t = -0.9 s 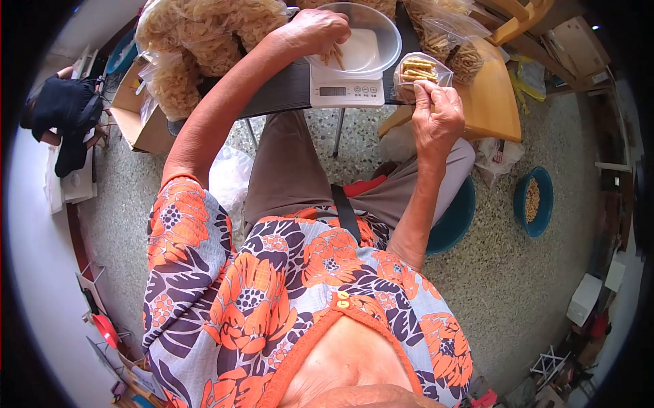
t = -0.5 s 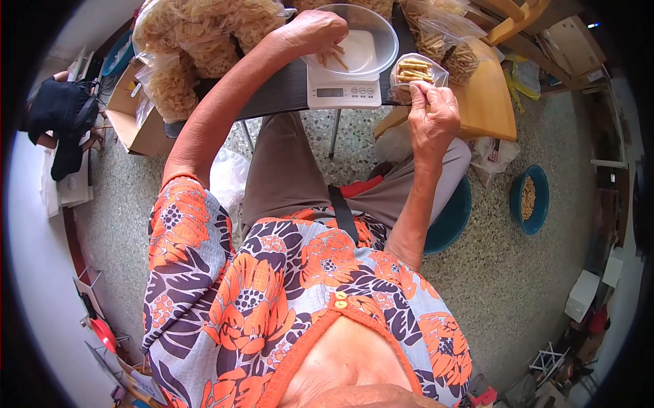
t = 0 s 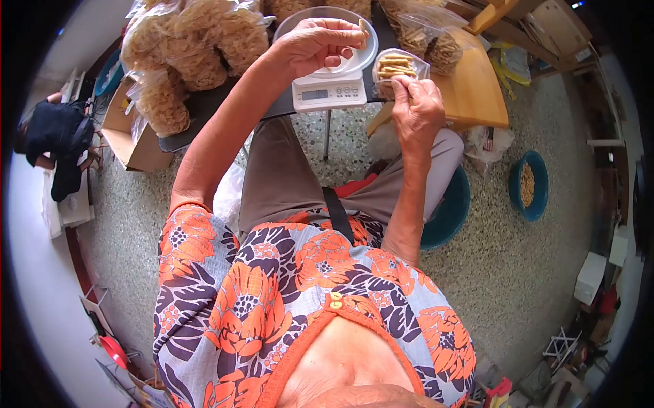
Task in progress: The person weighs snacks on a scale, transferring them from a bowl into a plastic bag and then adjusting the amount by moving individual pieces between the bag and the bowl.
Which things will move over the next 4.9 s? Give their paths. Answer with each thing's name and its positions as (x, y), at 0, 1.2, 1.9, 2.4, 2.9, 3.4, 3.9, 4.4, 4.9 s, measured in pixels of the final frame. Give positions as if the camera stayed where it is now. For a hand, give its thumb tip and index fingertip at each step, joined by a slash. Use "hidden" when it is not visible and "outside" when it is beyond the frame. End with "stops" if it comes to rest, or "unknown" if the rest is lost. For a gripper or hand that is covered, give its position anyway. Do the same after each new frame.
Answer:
clear zip bag of snack sticks: (398, 73) (398, 69) (408, 64) (405, 67) stops
tan snack stick: hidden (328, 69) (345, 54) (418, 26) hidden hidden hidden hidden hidden
tan snack stick: hidden hidden hidden hidden (321, 55) (321, 56) (356, 14) hidden hidden
left hand: (360, 33)/(365, 34) (323, 68)/(321, 64) (339, 54)/(339, 51) (407, 6)/(409, 10) (331, 36)/(332, 33) (317, 57)/(311, 55) (354, 18)/(353, 20) (389, 20)/(388, 15) (304, 68)/(307, 51)
right hand: (393, 83)/(397, 78) (398, 74)/(403, 70) (417, 57)/(422, 51) (410, 66)/(415, 61) stops

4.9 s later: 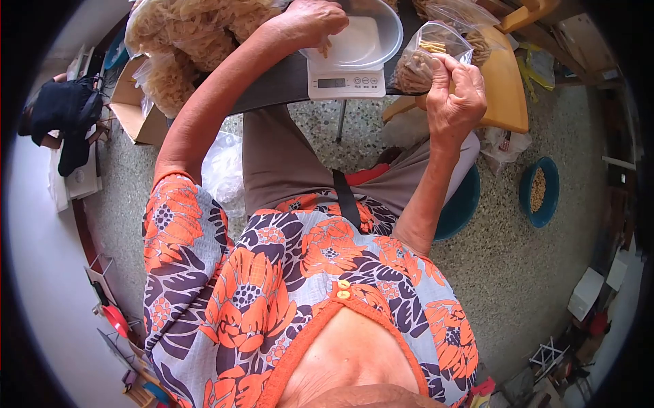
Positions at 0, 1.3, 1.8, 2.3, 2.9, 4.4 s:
tan snack stick: hidden (357, 18) (427, 12) hidden hidden hidden
left hand: (323, 50)/(327, 33) (352, 25)/(346, 18) (417, 17)/(418, 14) (349, 25)/(348, 24) (354, 37)/(348, 30) (338, 36)/(335, 33)

